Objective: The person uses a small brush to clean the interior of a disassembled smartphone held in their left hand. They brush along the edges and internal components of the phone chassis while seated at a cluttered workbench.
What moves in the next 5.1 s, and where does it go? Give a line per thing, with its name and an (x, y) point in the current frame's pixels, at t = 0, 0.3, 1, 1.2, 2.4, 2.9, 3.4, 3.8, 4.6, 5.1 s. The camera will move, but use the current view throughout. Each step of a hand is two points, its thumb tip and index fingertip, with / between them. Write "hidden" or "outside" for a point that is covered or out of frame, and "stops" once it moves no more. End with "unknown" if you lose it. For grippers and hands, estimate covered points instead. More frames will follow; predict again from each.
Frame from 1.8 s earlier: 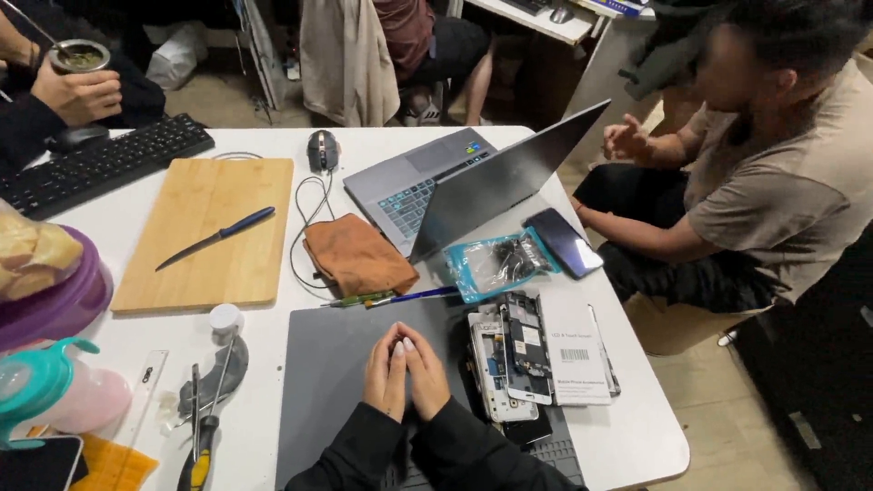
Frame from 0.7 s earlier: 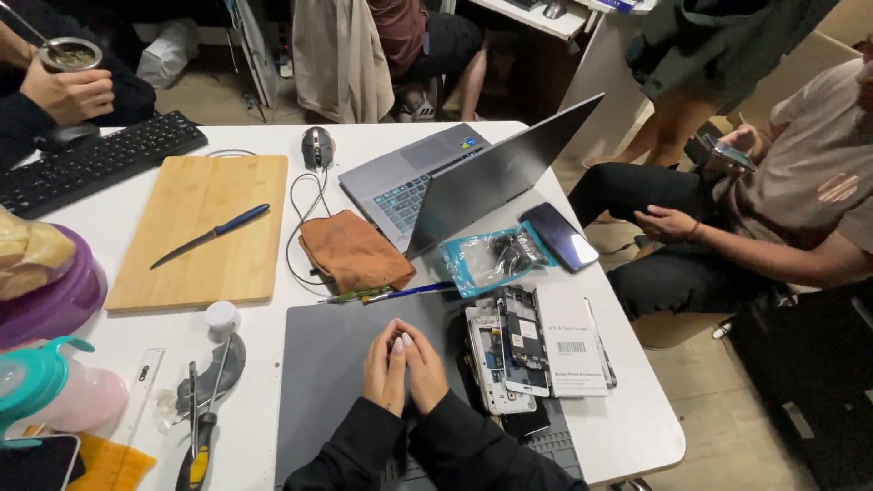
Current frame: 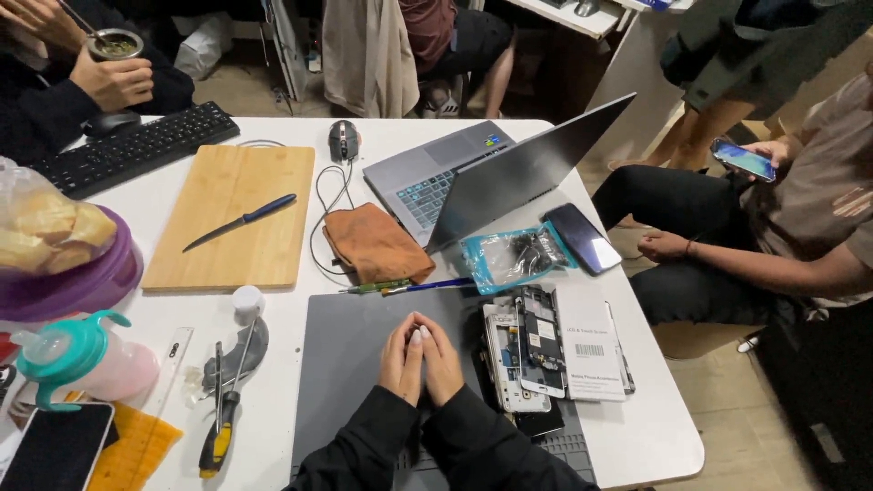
left hand: (416, 336)/(413, 316) (417, 337)/(414, 315) (417, 336)/(414, 316) (417, 337)/(415, 316) (417, 338)/(415, 316) (417, 338)/(415, 317) (416, 339)/(415, 317) (412, 335)/(408, 313) (373, 346)/(373, 313) (343, 337)/(378, 306)
right hand: (423, 332)/(414, 315) (424, 332)/(415, 316) (424, 333)/(415, 316) (423, 332)/(415, 316) (424, 331)/(415, 316) (424, 333)/(414, 316) (423, 333)/(415, 316) (428, 331)/(421, 312) (419, 342)/(407, 312) (488, 319)/(447, 297)

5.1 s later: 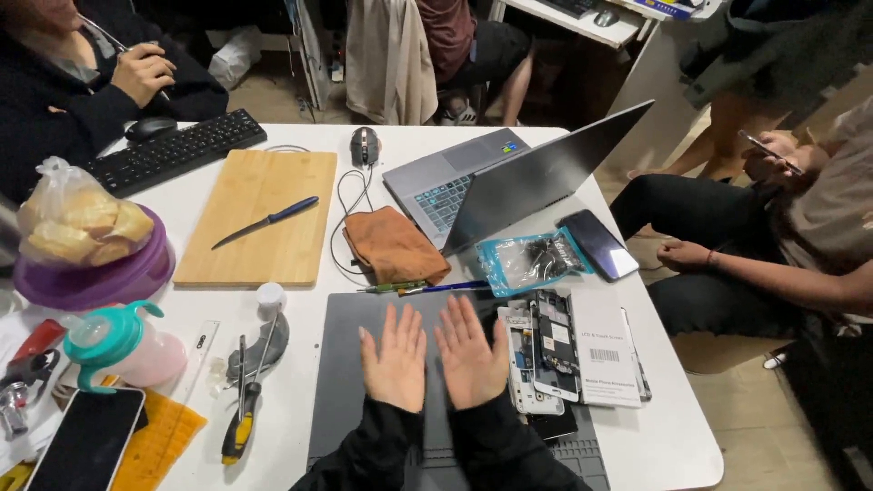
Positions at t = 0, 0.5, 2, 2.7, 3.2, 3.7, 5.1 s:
small blue paintbrush: (446, 288) (446, 288) (449, 289) (445, 287) (596, 390) (568, 389) (493, 398)
dark smartphone screen assembly: (555, 334) (555, 334) (555, 334) (555, 334) (555, 334) (555, 335) (413, 341)
left hand: (359, 332)/(394, 304) (337, 324)/(376, 293) (364, 369)/(363, 327) (372, 355)/(368, 326) (401, 354)/(402, 331) (411, 352)/(416, 334) (394, 330)/(445, 315)
right hand: (500, 319)/(460, 297) (521, 317)/(481, 300) (434, 306)/(436, 297) (426, 279)/(423, 249) (562, 339)/(591, 355) (543, 362)/(575, 364) (451, 363)/(466, 370)

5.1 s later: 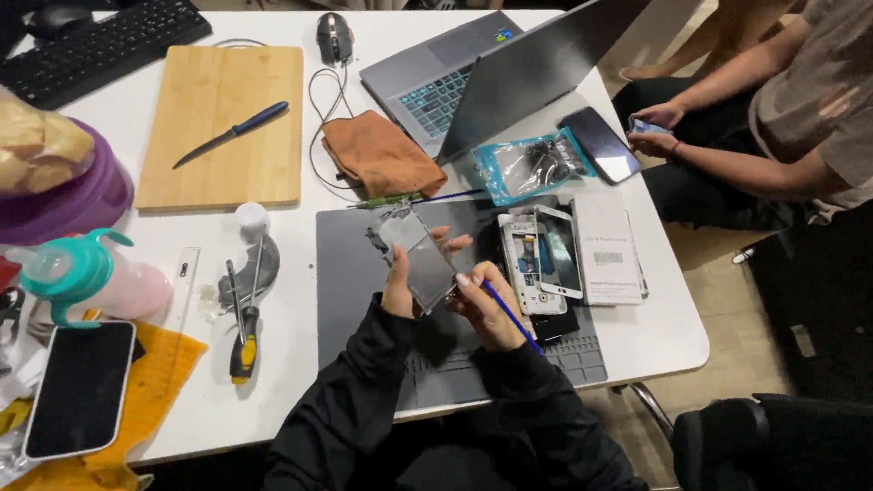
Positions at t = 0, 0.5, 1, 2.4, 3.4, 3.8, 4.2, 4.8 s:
small blue paintbrush: (503, 307) (498, 335) (472, 355) (494, 345) (501, 336) (506, 332) (495, 344) (509, 336)
dark smartphone screen assembly: (416, 256) (392, 249) (395, 251) (407, 254) (412, 255) stops
left hand: (395, 245)/(447, 227) (356, 237)/(418, 220) (343, 245)/(424, 223) (365, 239)/(437, 231) (374, 240)/(445, 236) (381, 242)/(448, 238) stops
right hand: (458, 276)/(474, 282) (464, 308)/(460, 312) (430, 332)/(436, 328) (455, 319)/(461, 323) (447, 315)/(453, 324) (458, 304)/(461, 316) (441, 321)/(448, 331) (470, 299)/(473, 309)

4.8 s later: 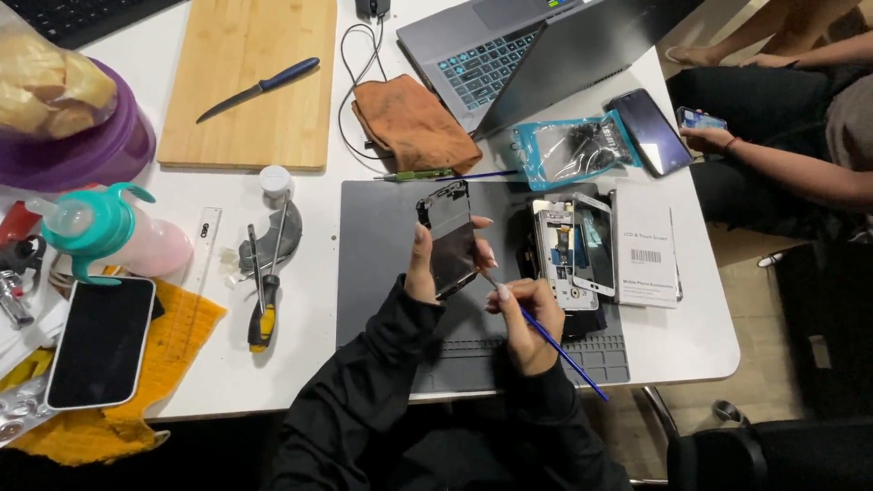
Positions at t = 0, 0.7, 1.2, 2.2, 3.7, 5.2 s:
small blue paintbrush: (540, 330) (513, 349) (504, 354) (541, 318) (562, 315) (551, 322)
dark smartphone screen assembly: (447, 240) (446, 237) (443, 235) (474, 264) (485, 280) (486, 278)
left hand: (413, 224)/(488, 220) (411, 221)/(486, 223) (402, 217)/(483, 223) (441, 223)/(512, 255) (472, 232)/(506, 306) (468, 230)/(501, 301)
right hand: (502, 288)/(504, 298) (459, 320)/(466, 323) (460, 318)/(466, 322) (487, 310)/(497, 308) (524, 282)/(529, 293) (518, 289)/(525, 296)

